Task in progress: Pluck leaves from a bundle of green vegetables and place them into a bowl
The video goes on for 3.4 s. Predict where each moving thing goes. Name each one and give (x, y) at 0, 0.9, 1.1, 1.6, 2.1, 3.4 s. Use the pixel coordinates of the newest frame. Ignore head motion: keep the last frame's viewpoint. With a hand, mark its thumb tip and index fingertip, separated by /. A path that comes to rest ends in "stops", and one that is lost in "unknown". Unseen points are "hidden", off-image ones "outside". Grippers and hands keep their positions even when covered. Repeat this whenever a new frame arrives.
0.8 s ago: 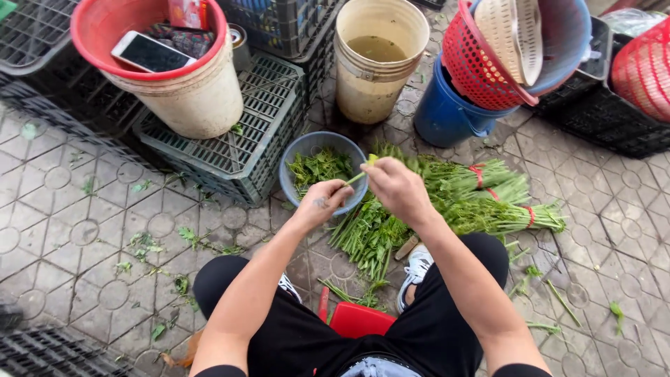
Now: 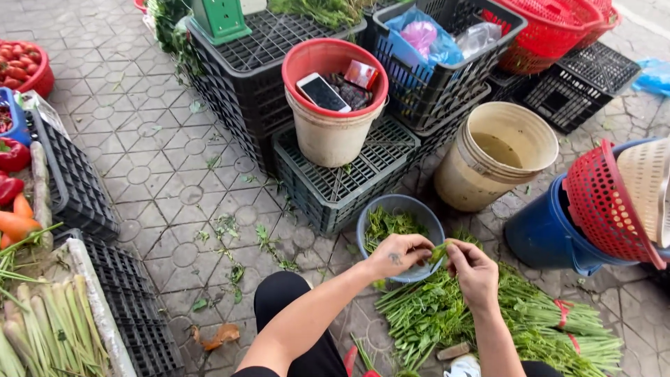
leafy green vegetable stem: (437, 252) (427, 240) (428, 246) (424, 258) (405, 213) (443, 268)
left hand: (430, 253)/(434, 252) (418, 247)/(423, 246) (430, 253)/(435, 251) (430, 248)/(433, 247) (405, 214)/(409, 211) (427, 268)/(430, 264)
right hand: (451, 248)/(447, 242) (435, 238)/(436, 221) (437, 243)/(432, 235) (431, 292)/(434, 297) (425, 360)/(432, 358) (464, 279)/(462, 274)

